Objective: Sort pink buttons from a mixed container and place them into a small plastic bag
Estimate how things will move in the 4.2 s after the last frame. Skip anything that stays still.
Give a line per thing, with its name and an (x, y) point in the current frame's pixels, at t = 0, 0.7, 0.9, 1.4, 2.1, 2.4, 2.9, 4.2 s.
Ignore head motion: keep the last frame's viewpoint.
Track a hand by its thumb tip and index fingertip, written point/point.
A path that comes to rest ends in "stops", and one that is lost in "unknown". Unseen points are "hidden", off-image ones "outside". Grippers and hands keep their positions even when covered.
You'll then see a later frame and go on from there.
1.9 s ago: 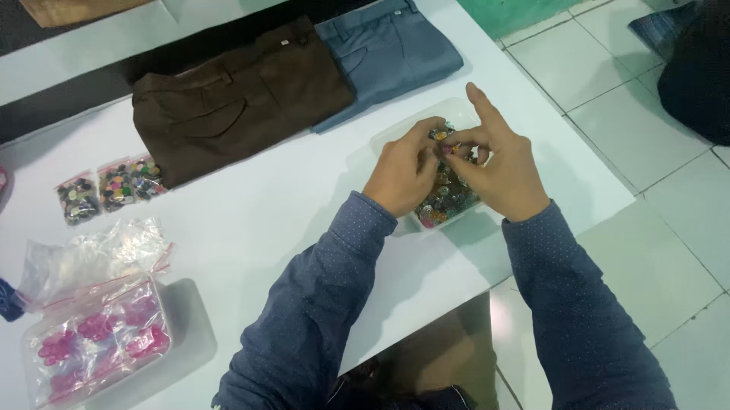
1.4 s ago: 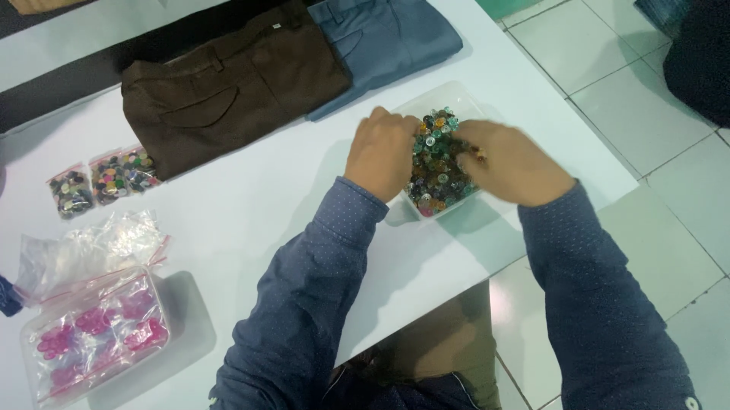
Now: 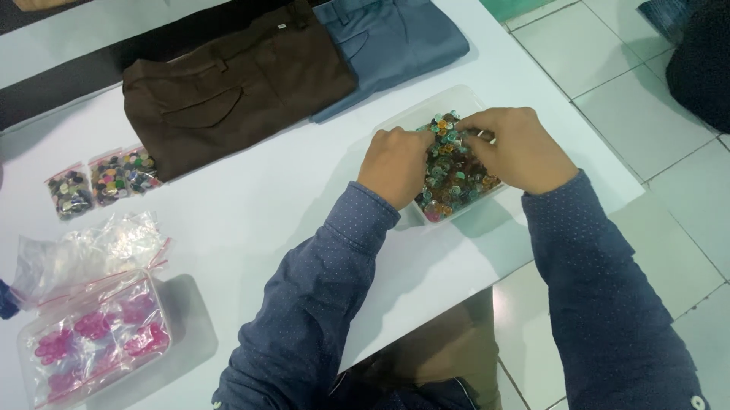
pink button: hidden hidden hidden hidden hidden hidden (412, 144) (253, 199)
pink button: hidden hidden hidden hidden hidden hidden (426, 145) (268, 192)
left hand: (417, 156)/(423, 149) (411, 172)/(421, 161) (410, 167)/(418, 157) (423, 190)/(435, 168) (396, 162)/(410, 141) (394, 164)/(407, 143) (404, 151)/(409, 139) (256, 207)/(251, 192)
right hand: (473, 141)/(460, 128) (464, 159)/(450, 151) (451, 158)/(436, 147) (471, 169)/(459, 162) (448, 152)/(429, 134) (453, 159)/(435, 148) (434, 152)/(424, 139) (265, 201)/(258, 189)

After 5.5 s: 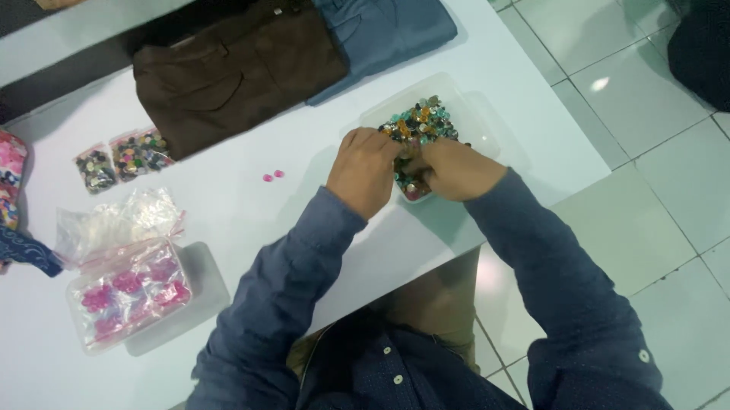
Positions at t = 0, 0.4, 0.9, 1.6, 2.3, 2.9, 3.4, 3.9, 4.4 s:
left hand: (387, 161)/(397, 152) (405, 156)/(413, 143) (437, 140)/(437, 140) (402, 143)/(404, 149) (405, 147)/(406, 150) (428, 129)/(434, 105) (387, 126)/(394, 120) (395, 151)/(401, 146) (394, 141)/(400, 138)
right hand: (420, 176)/(417, 175) (466, 143)/(444, 133) (489, 129)/(470, 116) (461, 145)/(450, 143) (448, 147)/(444, 146) (440, 114)/(437, 122) (409, 151)/(403, 149) (451, 148)/(445, 136) (422, 152)/(425, 144)

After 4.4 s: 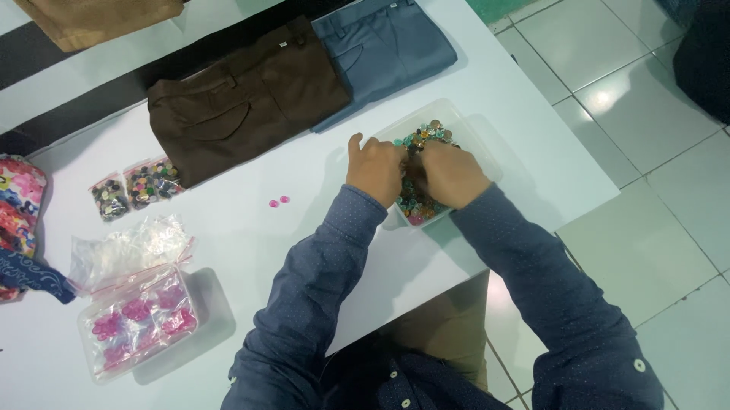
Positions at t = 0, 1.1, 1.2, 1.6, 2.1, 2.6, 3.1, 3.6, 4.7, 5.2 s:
pink button: hidden (364, 178) (346, 186) (319, 195) (290, 205) stops
left hand: (392, 168)/(399, 164) (350, 192)/(351, 184) (332, 200)/(331, 192) (271, 226)/(267, 219) (271, 224)/(265, 218) (270, 223)/(267, 218) (283, 220)/(283, 211) (428, 178)/(438, 172) (399, 179)/(401, 180) (389, 172)/(396, 167)
right hand: (421, 177)/(424, 169) (354, 183)/(346, 177) (332, 192)/(322, 186) (287, 216)/(284, 211) (274, 218)/(270, 211) (274, 217)/(268, 213) (296, 232)/(284, 222) (475, 185)/(467, 176) (443, 188)/(438, 187) (448, 172)/(438, 164)

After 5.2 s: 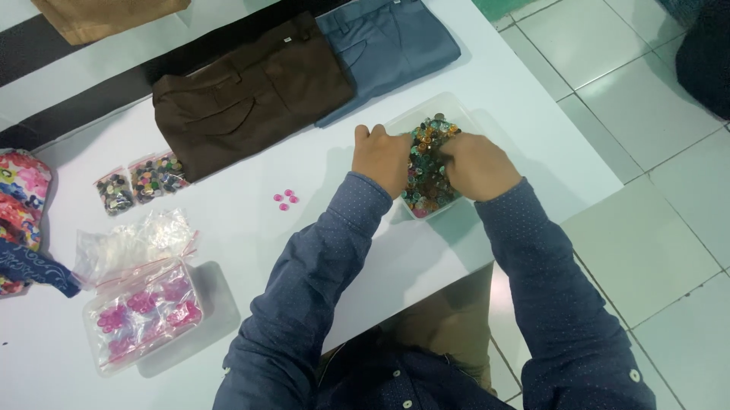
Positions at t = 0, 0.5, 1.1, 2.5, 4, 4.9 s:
left hand: (393, 164)/(400, 158) (391, 162)/(401, 154) (401, 155)/(405, 148) (277, 222)/(275, 218) (379, 199)/(384, 191) (403, 156)/(404, 158)
right hand: (452, 163)/(442, 156) (433, 161)/(425, 155) (417, 157)/(409, 145) (281, 217)/(278, 208) (434, 210)/(414, 204) (450, 179)/(441, 167)

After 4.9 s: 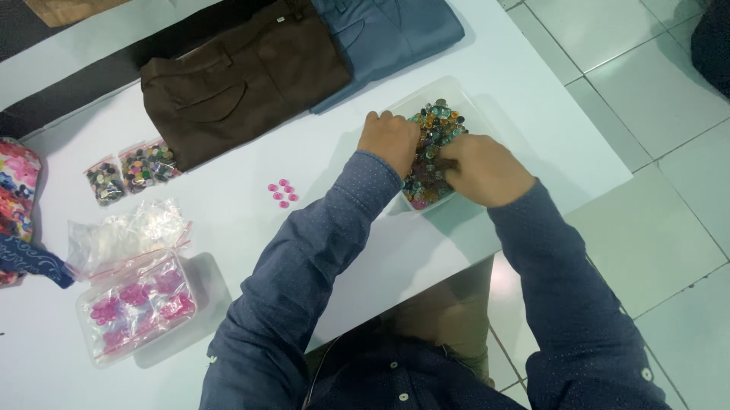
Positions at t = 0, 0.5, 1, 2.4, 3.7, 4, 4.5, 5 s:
pink button: hidden hidden hidden hidden (405, 144) (395, 157) (300, 210) (290, 211)
pink button: hidden hidden hidden hidden (427, 139) (403, 151) (306, 207) (294, 209)
left hand: (400, 146)/(400, 148) (401, 145)/(407, 141) (432, 135)/(435, 125) (403, 152)/(407, 153) (409, 148)/(418, 122) (397, 161)/(396, 141) (300, 213)/(295, 210) (279, 222)/(275, 221)
right hand: (448, 171)/(438, 158) (450, 152)/(438, 143) (436, 144)/(437, 134) (458, 146)/(443, 141) (429, 145)/(424, 113) (404, 150)/(403, 132) (312, 209)/(307, 205) (281, 221)/(279, 219)

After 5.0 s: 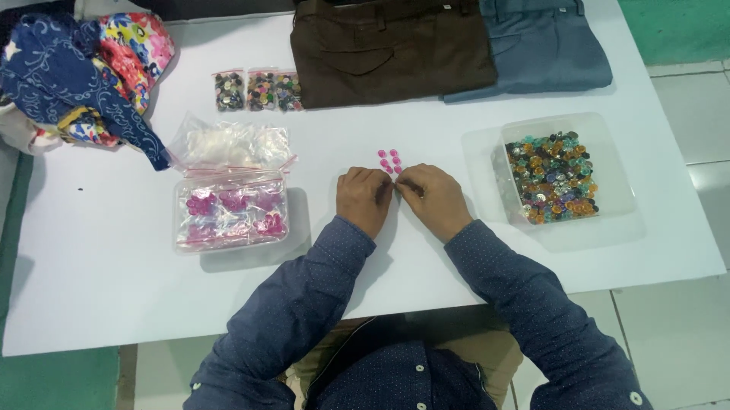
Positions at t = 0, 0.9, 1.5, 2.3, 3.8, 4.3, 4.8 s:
pink button: (417, 179) (393, 177) hidden hidden hidden hidden hidden
pink button: (434, 176) (402, 175) hidden hidden hidden hidden hidden
small clear plastic bag: hidden hidden hidden hidden (272, 105) (393, 93) (402, 86)
left hand: (388, 187)/(387, 184) (394, 188)/(380, 145) (390, 180)/(389, 156) (379, 161)/(365, 142) (365, 195)/(352, 157) (387, 136)/(378, 124) (381, 115)/(385, 118)
right hand: (401, 185)/(399, 183) (403, 184)/(406, 144) (396, 176)/(393, 152) (403, 172)/(405, 152) (293, 129)/(297, 126) (400, 116)/(402, 115) (396, 126)/(411, 111)

